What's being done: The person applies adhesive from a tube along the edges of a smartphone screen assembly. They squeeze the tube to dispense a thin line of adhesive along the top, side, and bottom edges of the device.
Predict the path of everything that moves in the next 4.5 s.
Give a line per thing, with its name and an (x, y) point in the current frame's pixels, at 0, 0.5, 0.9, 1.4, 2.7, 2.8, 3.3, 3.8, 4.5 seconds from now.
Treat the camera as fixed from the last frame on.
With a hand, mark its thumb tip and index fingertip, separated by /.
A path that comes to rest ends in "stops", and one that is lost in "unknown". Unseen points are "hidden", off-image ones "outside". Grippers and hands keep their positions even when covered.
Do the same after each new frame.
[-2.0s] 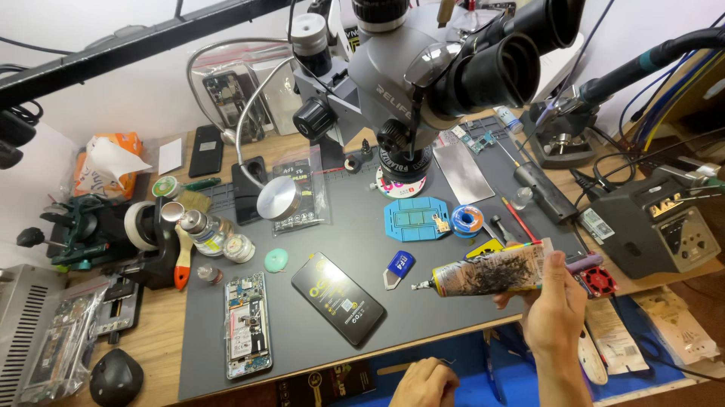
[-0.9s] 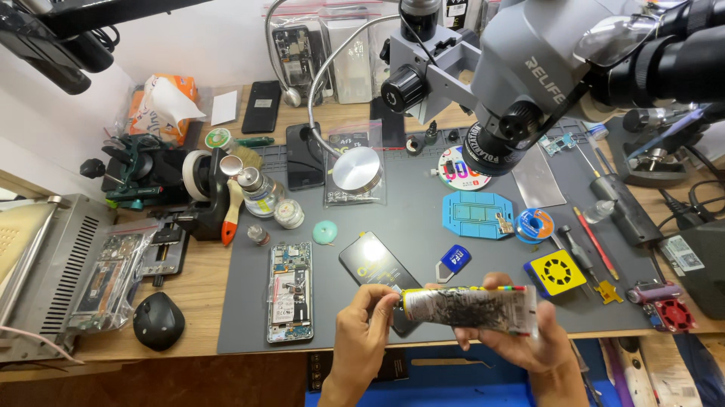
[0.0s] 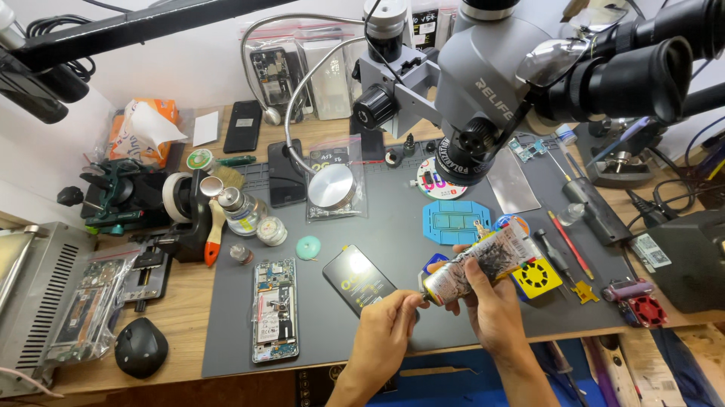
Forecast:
adhesive tube with yellow collar: (480, 263) (540, 247) (524, 252) (507, 265) (480, 284) (481, 284) (493, 281) (476, 282) (465, 292)
small clear tube cap: hidden (404, 291) (415, 265) stops
left hand: (414, 297)/(426, 308) (414, 293)/(417, 287) (422, 266)/(422, 252) (440, 301)/(441, 283) (436, 300)/(446, 287) (449, 312)/(447, 298) (451, 332)/(440, 328) (457, 329)/(444, 330) (437, 300)/(439, 293)
right hand: (470, 261)/(457, 252) (534, 240)/(516, 226) (506, 253)/(496, 238) (495, 265)/(482, 246) (481, 277)/(457, 265) (482, 277)/(458, 263) (486, 287)/(471, 257) (480, 280)/(453, 258) (476, 288)/(450, 284)

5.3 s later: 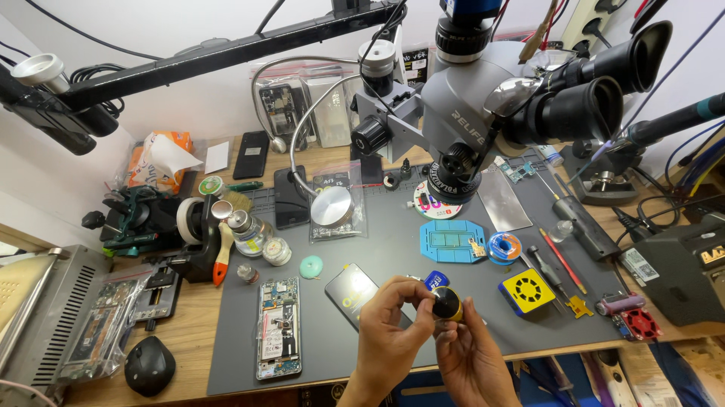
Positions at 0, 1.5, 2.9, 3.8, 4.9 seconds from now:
adhesive tube with yellow collar: (450, 305) (498, 297) (424, 259) stops
black smartphone with printed screen film: (359, 297) (359, 297) (355, 314) (343, 323) (361, 319)
left hand: (428, 300)/(430, 299) (444, 328)/(442, 338) (343, 348)/(338, 324) (354, 332)/(346, 297) (378, 319)/(368, 294)
right hand: (470, 301)/(445, 297) (499, 297)/(482, 278) (376, 312)/(383, 287) (376, 311)/(365, 297) (373, 297)/(373, 257)

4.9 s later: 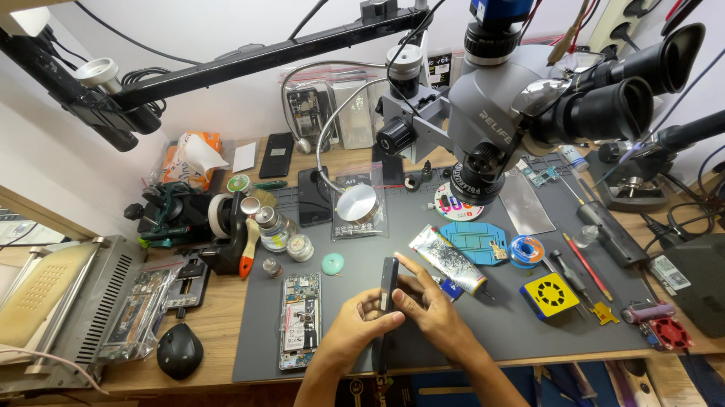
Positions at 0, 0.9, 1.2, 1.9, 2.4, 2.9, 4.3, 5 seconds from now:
adhesive tube with yellow collar: (447, 259) (447, 259) (447, 259) (447, 259) (447, 259) (443, 257) (508, 283) (496, 284)
black smartphone with printed screen film: (385, 311) (390, 314) (390, 313) (374, 310) (371, 310) (362, 310) (380, 294) (381, 289)
left hand: (399, 315)/(388, 292) (407, 325)/(397, 288) (408, 324)/(374, 270) (373, 284)/(362, 255) (372, 285)/(362, 258) (342, 287)/(333, 266) (325, 296)/(335, 288) (330, 296)/(339, 292)
right hand: (395, 293)/(395, 255) (400, 302)/(406, 244) (395, 300)/(403, 238) (377, 311)/(373, 228) (380, 317)/(369, 232) (444, 261)/(457, 251) (538, 253)/(521, 252) (533, 258)/(501, 263)

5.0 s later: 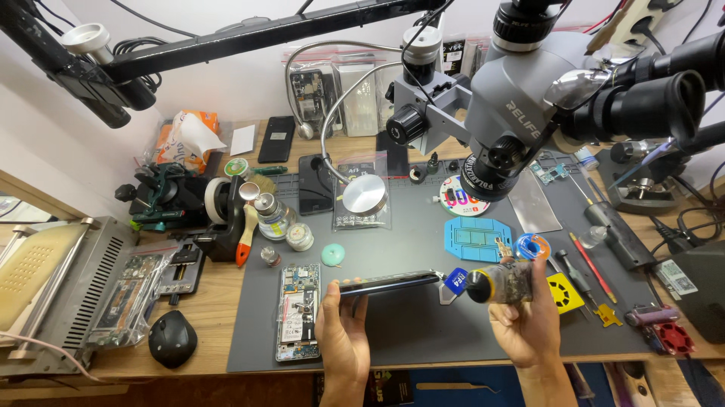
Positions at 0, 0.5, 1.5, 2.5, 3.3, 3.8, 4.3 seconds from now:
adhesive tube with yellow collar: (502, 283) (454, 304) (473, 287) (416, 307) (407, 313) stops
right hand: (541, 258)/(508, 261) (500, 290)/(460, 284) (494, 271)/(469, 266) (420, 306)/(408, 284) (408, 316)/(398, 290) stops

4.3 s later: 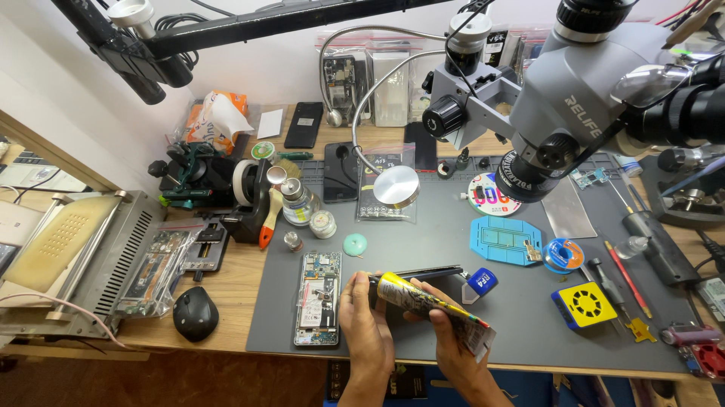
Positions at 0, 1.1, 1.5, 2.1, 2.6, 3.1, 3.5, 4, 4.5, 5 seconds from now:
adhesive tube with yellow collar: (434, 310) (440, 308) (443, 307) (447, 305) (451, 306) (455, 306) (456, 305) (461, 305) (465, 305) (469, 305)
right hand: (434, 311)/(421, 285) (440, 307)/(428, 282) (443, 305)/(429, 282) (447, 304)/(436, 281) (453, 303)/(441, 281) (457, 300)/(443, 280) (460, 300)/(446, 280) (465, 300)/(450, 281) (467, 301)/(453, 281) (471, 300)/(457, 280)

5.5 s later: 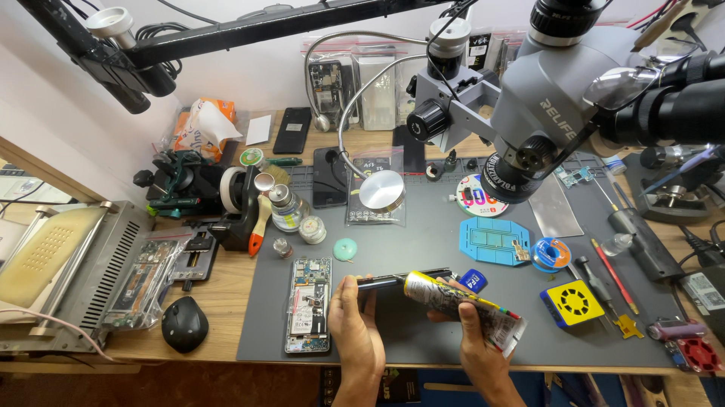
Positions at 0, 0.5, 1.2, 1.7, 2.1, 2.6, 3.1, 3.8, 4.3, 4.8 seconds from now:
adhesive tube with yellow collar: (463, 309) (468, 308) (472, 307) (476, 306) (479, 306) (482, 306) (486, 306) (492, 307) (496, 307) (499, 308)
right hand: (463, 301)/(452, 283) (466, 299)/(455, 286) (472, 298)/(456, 285) (475, 297)/(463, 285) (479, 298)/(466, 291) (483, 298)/(471, 287) (488, 299)/(475, 284) (492, 300)/(480, 283) (495, 298)/(484, 282) (500, 299)/(487, 283)

